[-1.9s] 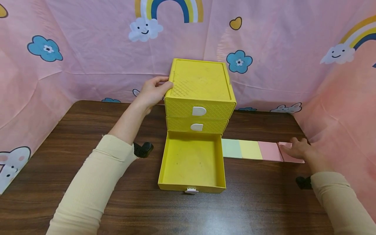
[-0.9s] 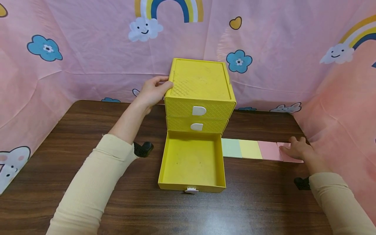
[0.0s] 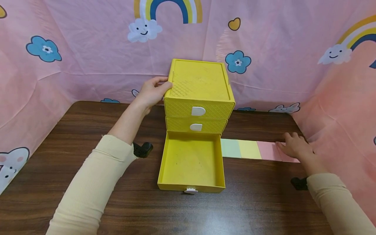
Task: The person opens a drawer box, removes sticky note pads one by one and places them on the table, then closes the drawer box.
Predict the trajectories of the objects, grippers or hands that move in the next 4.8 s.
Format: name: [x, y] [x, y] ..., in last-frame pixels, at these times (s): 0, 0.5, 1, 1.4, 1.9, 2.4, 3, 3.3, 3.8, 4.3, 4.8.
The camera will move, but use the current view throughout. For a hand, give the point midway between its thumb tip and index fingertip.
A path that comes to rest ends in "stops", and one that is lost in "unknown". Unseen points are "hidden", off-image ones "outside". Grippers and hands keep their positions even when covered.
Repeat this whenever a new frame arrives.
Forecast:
right hand: [274, 139] [266, 137] [259, 138] [252, 139] [243, 141] [232, 144] [219, 152] [213, 156] [199, 170] [189, 186] [183, 195]

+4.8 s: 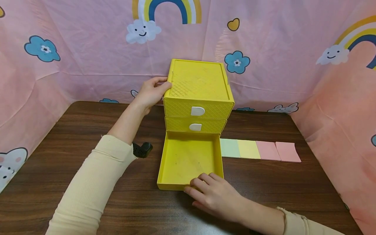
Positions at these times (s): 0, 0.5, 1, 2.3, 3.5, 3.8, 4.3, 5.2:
yellow plastic drawer with white handle: [192, 163] [191, 163] [192, 163] [192, 160] [193, 145] [193, 143] [193, 141] [192, 138]
right hand: [183, 195] [182, 194] [184, 190] [188, 183] [186, 160] [186, 155] [185, 149] [187, 139]

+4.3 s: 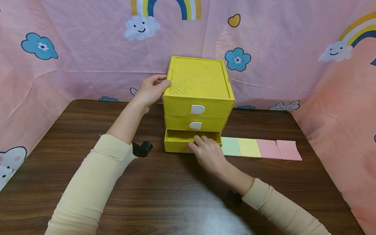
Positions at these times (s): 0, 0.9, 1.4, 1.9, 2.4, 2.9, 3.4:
right hand: [185, 147] [187, 138] [188, 136] stops

